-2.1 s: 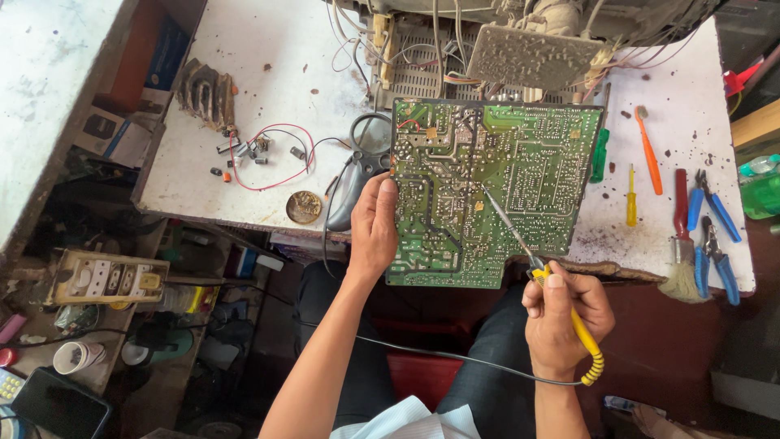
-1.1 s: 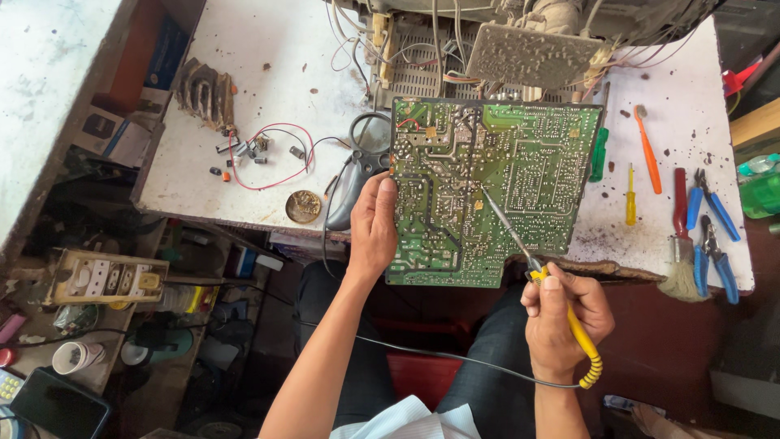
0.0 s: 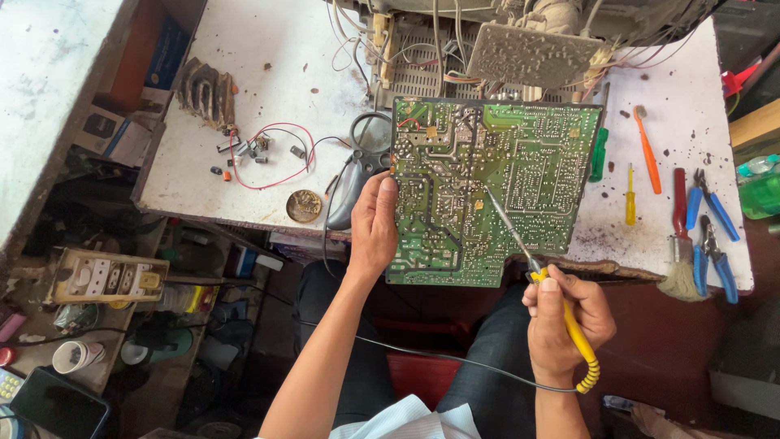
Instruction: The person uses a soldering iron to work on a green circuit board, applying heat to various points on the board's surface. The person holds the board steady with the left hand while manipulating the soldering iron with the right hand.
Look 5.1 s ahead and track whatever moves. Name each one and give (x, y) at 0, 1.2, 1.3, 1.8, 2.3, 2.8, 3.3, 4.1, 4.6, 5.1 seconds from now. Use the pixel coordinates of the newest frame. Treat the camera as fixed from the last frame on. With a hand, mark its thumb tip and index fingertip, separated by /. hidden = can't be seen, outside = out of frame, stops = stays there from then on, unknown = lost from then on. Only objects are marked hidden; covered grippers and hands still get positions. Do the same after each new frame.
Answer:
yellow-handled soldering iron: (541, 277) (530, 281) (528, 281) (525, 283) (522, 283) (527, 283) (527, 282) (523, 279) stops
right hand: (549, 281)/(548, 274) (531, 286)/(538, 279) (529, 287)/(536, 280) (525, 285)/(534, 277) (520, 284)/(531, 275) (527, 285)/(536, 277) (525, 285)/(537, 275) (524, 284)/(532, 273) (521, 280)/(531, 271) (517, 279)/(527, 271)

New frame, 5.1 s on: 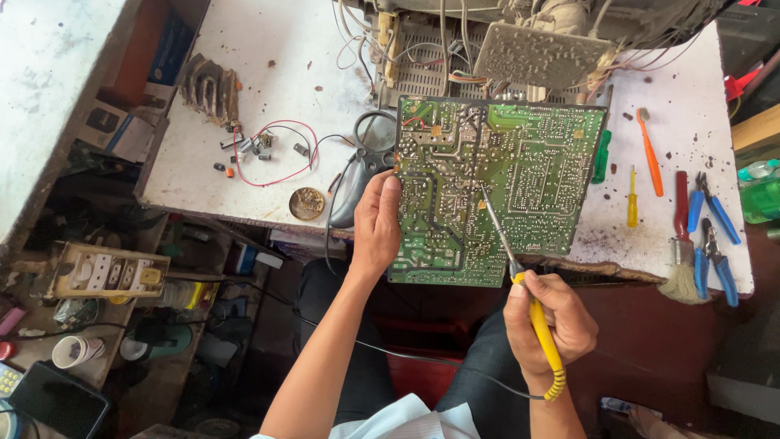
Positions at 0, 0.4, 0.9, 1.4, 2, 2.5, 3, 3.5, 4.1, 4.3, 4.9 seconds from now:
yellow-handled soldering iron: (522, 280) (526, 281) (522, 282) (529, 285) (531, 285) (525, 282) (529, 281) (534, 287) (529, 285) (530, 285) (557, 292)
left hand: (390, 181)/(407, 171) (392, 181)/(406, 172) (393, 181)/(407, 171) (393, 180)/(407, 171) (394, 181)/(409, 172) (394, 182)/(409, 172) (394, 182)/(410, 173) (394, 181)/(409, 172) (395, 181)/(410, 172) (396, 182)/(411, 173) (579, 321)/(578, 313)
right hand: (520, 282)/(531, 273) (525, 284)/(536, 276) (522, 285)/(531, 276) (530, 288)/(540, 279) (530, 291)/(539, 283) (525, 286)/(534, 278) (527, 286)/(538, 277) (534, 290)/(541, 285) (531, 291)/(537, 284) (533, 291)/(537, 284) (568, 300)/(570, 294)

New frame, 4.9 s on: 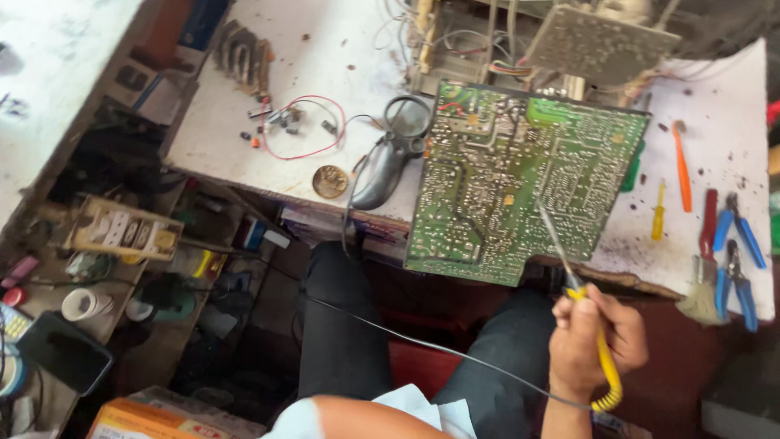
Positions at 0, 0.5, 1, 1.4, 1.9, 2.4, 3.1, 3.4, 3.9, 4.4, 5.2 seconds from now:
yellow-handled soldering iron: (579, 295) (580, 306) (558, 288) (559, 286) (554, 284) (549, 286) (551, 286) (563, 291) (549, 293) stops
left hand: (597, 327)/(597, 319) (622, 330)/(619, 339) (570, 292)/(570, 289) (561, 290)/(559, 288) (583, 307)/(583, 325) (411, 206)/(410, 201) (428, 171)/(428, 153) (427, 170)/(431, 160) stops
right hand: (589, 304)/(592, 299) (589, 314)/(586, 312) (567, 293)/(569, 286) (565, 292)/(569, 284) (556, 288)/(563, 281) (547, 289)/(559, 274) (554, 293)/(562, 282) (567, 297)/(575, 288) (550, 296)/(559, 288) (543, 298)/(551, 291) (549, 301)/(557, 294)

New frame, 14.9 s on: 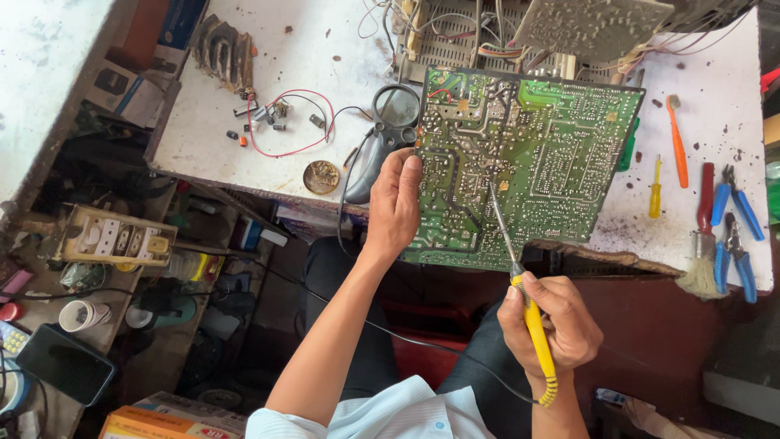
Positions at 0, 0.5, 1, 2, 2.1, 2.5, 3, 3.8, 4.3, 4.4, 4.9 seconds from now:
yellow-handled soldering iron: (520, 283) (518, 282) (524, 282) (548, 271) (551, 271) (548, 269) (550, 270) (542, 273) stops
right hand: (514, 283)/(526, 272) (514, 284)/(526, 272) (519, 282)/(529, 271) (546, 281)/(556, 259) (549, 279)/(561, 257) (547, 278)/(556, 257) (551, 277)/(559, 256) (542, 278)/(550, 259) stops

